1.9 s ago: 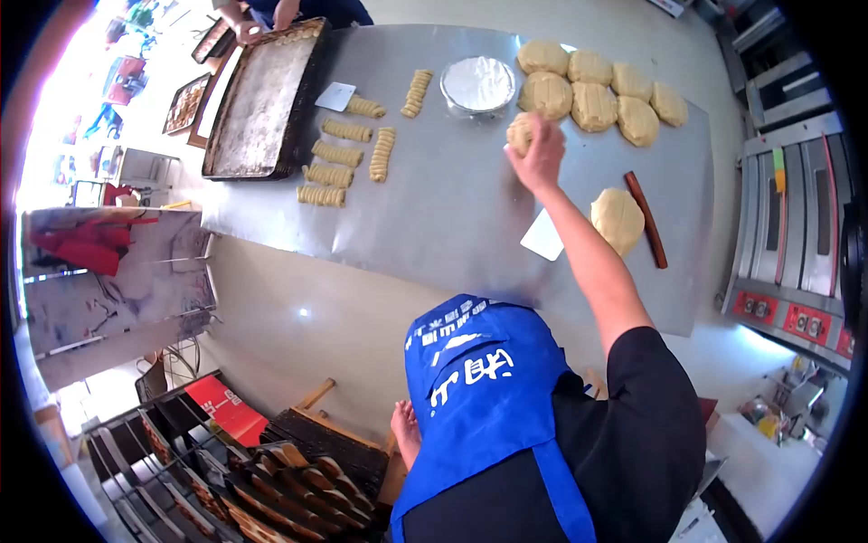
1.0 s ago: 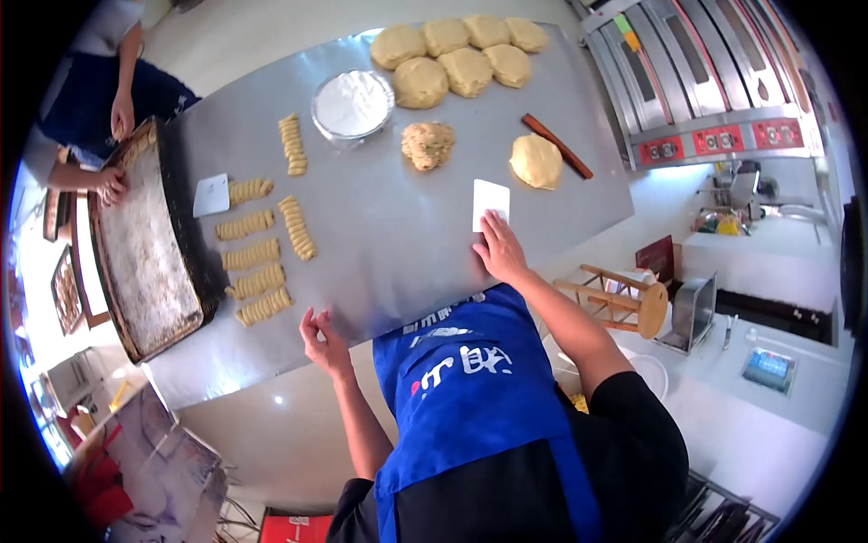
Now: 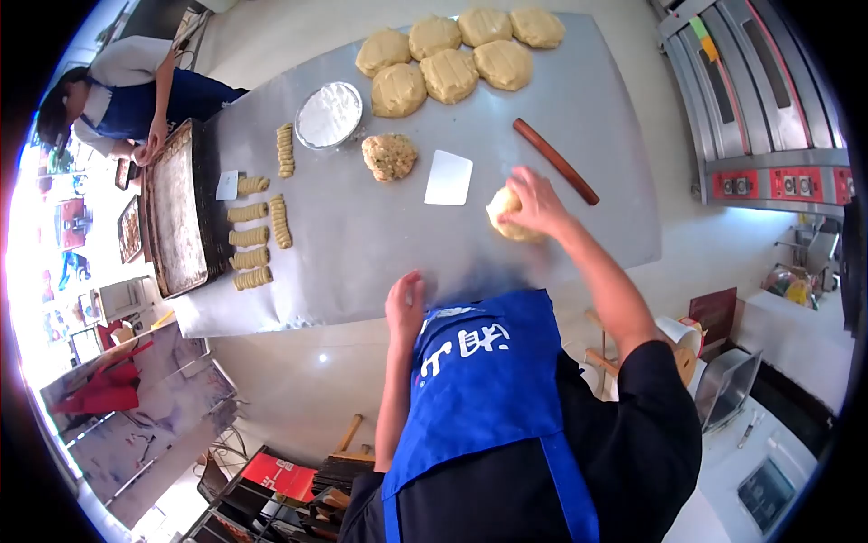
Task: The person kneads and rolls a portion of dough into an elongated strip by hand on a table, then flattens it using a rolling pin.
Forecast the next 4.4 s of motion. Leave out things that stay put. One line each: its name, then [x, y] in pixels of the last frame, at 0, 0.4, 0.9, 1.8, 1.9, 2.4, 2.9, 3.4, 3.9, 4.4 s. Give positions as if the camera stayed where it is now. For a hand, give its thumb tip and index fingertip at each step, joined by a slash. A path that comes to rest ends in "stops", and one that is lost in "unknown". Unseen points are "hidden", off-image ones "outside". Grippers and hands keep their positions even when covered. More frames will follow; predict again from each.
smooth yellow dough portion: [515, 213] [534, 250] [409, 236] [418, 228] [414, 226] [423, 235] [427, 236] [428, 236] [409, 249] [415, 241]
white plastic dough scraper: [448, 178] [445, 143] stops
left hand: [423, 282]/[419, 270] [469, 201]/[464, 176] [364, 231]/[367, 226] [414, 200]/[407, 185] [408, 201]/[397, 185] [409, 206]/[402, 189] [423, 220]/[418, 204] [426, 252]/[401, 224] [395, 222]/[388, 205] [413, 200]/[407, 188]
right hand: [499, 218]/[511, 187] [525, 224]/[545, 225] [402, 225]/[417, 202] [383, 222]/[377, 199] [382, 225]/[377, 201] [400, 251]/[395, 223] [397, 254]/[386, 223] [432, 221]/[447, 200] [391, 244]/[382, 216] [394, 228]/[388, 210]

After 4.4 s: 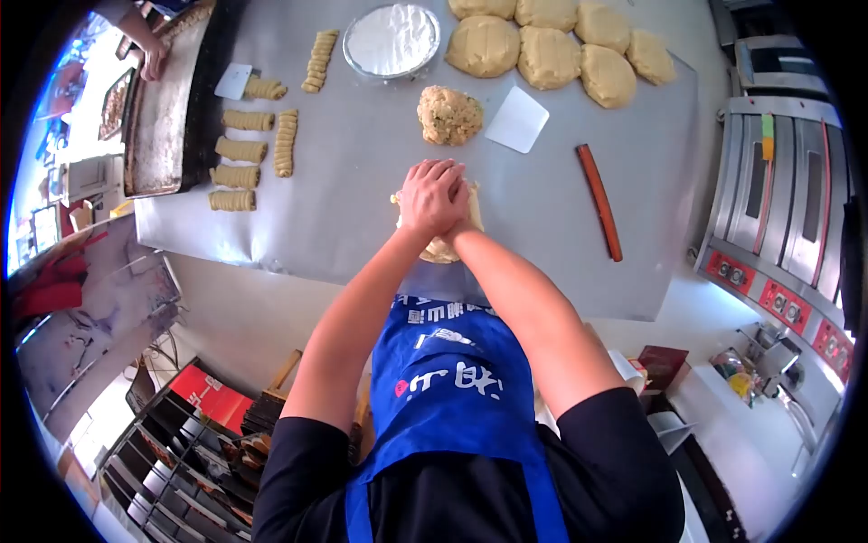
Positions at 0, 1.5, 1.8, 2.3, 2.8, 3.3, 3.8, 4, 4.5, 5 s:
smooth yellow dough portion: [438, 220] [468, 263] [455, 252] [447, 236] [445, 235] [445, 215] [457, 241] [454, 252] [456, 270] [454, 278]
left hand: [465, 183]/[463, 167] [444, 255]/[436, 251] [449, 226]/[443, 234] [439, 195]/[432, 203] [417, 206]/[414, 214] [433, 195]/[428, 195] [434, 217]/[435, 223] [443, 228]/[438, 234] [441, 251]/[429, 230] [451, 259]/[444, 256]
right hand: [419, 196]/[419, 174] [467, 276]/[468, 256] [453, 228]/[458, 237] [450, 194]/[456, 201] [460, 206]/[467, 202] [439, 185]/[446, 184] [471, 210]/[471, 204] [457, 225]/[462, 227] [454, 255]/[465, 226] [456, 252]/[456, 245]

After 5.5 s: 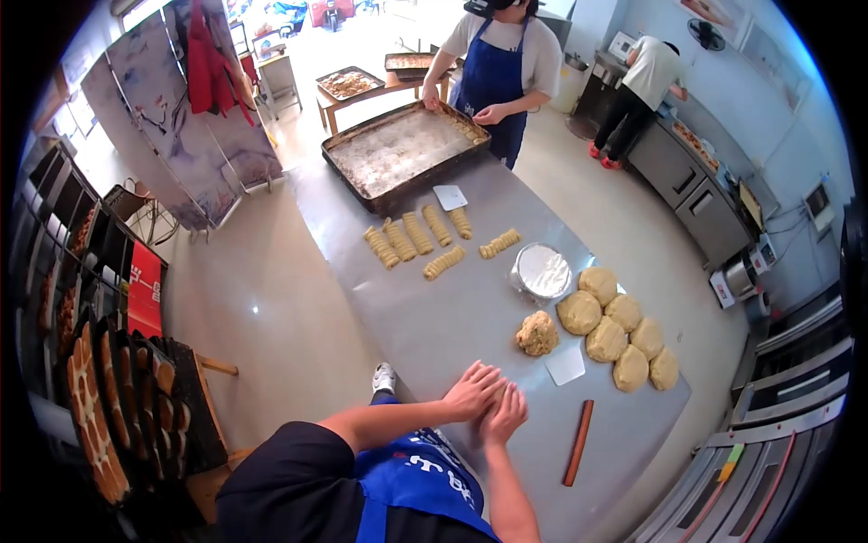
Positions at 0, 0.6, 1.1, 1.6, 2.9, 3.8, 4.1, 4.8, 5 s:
smooth yellow dough portion: [494, 406] [488, 397] [492, 403] [475, 417] [503, 384] [483, 407] [512, 385] [515, 380] [495, 397]
left hand: [499, 395]/[503, 378] [498, 380]/[491, 378] [486, 396]/[494, 378] [410, 364]/[404, 346] [384, 370]/[386, 364] [489, 415]/[497, 387] [535, 365]/[540, 335] [540, 363]/[542, 329] [502, 395]/[510, 368]
right hand: [502, 394]/[513, 383] [503, 381]/[502, 387] [497, 399]/[507, 391] [450, 416]/[471, 396] [498, 354]/[504, 362] [491, 407]/[514, 393] [538, 365]/[561, 353] [538, 360]/[564, 353] [504, 391]/[526, 381]

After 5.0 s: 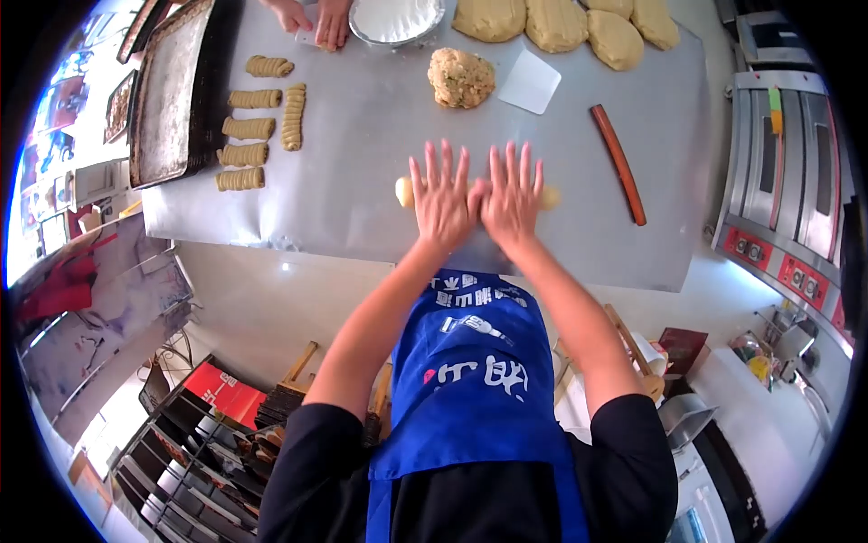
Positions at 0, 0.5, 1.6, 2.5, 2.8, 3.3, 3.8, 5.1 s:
smooth yellow dough portion: [477, 194] [486, 218] [454, 224] [452, 231] [448, 218] stops
left hand: [483, 188]/[461, 150] [457, 234]/[443, 194] [460, 239]/[454, 205] [397, 276]/[363, 256] [356, 283]/[326, 271] [335, 285]/[327, 275] [329, 283]/[322, 274] [332, 285]/[320, 277]
right hand: [481, 181]/[494, 149] [520, 236]/[533, 195] [451, 248]/[463, 206] [474, 249]/[479, 227] [462, 182]/[464, 181] [444, 179]/[452, 178] [439, 185]/[445, 180] [409, 237]/[405, 215]

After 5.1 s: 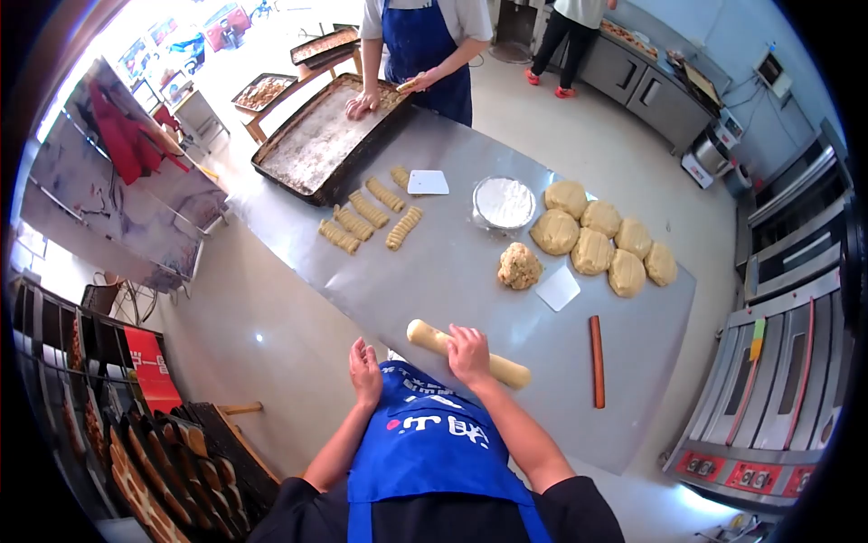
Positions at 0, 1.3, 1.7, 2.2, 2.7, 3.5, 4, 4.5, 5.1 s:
left hand: [368, 347]/[360, 338] [287, 414]/[290, 412] [247, 391]/[254, 390] [245, 382]/[251, 381] [241, 370]/[247, 370] [220, 394]/[227, 396] [218, 399]/[224, 400] [216, 404]/[222, 404] [212, 369]/[219, 367]
right hand: [444, 345]/[449, 331] [468, 332]/[479, 340] [462, 326]/[480, 338] [458, 326]/[468, 339] [458, 326]/[466, 335] [465, 330]/[473, 337] [458, 329]/[467, 335] [456, 329]/[467, 337] [461, 322]/[471, 331]

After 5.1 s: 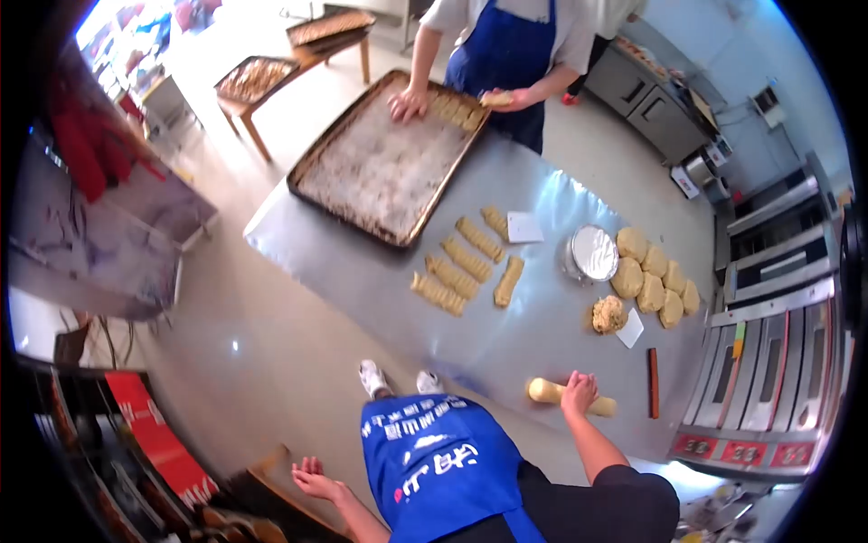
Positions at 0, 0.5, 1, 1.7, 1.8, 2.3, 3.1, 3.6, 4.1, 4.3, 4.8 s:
left hand: [291, 471]/[293, 462] [255, 375]/[262, 371] [255, 358]/[261, 354] [268, 309]/[275, 307] [268, 301]/[275, 299] [296, 276]/[304, 277] [450, 364]/[452, 371] [526, 378]/[524, 376] [590, 373]/[590, 366] [590, 389]/[592, 374] [582, 425]/[590, 403]
right hand: [572, 374]/[576, 379] [486, 391]/[497, 383] [483, 361]/[487, 359] [492, 373]/[495, 371] [492, 379]/[495, 378] [501, 457]/[502, 458] [548, 479]/[546, 480] [558, 479]/[555, 478] [624, 426]/[622, 426] [615, 394]/[617, 389] [593, 428]/[601, 406]

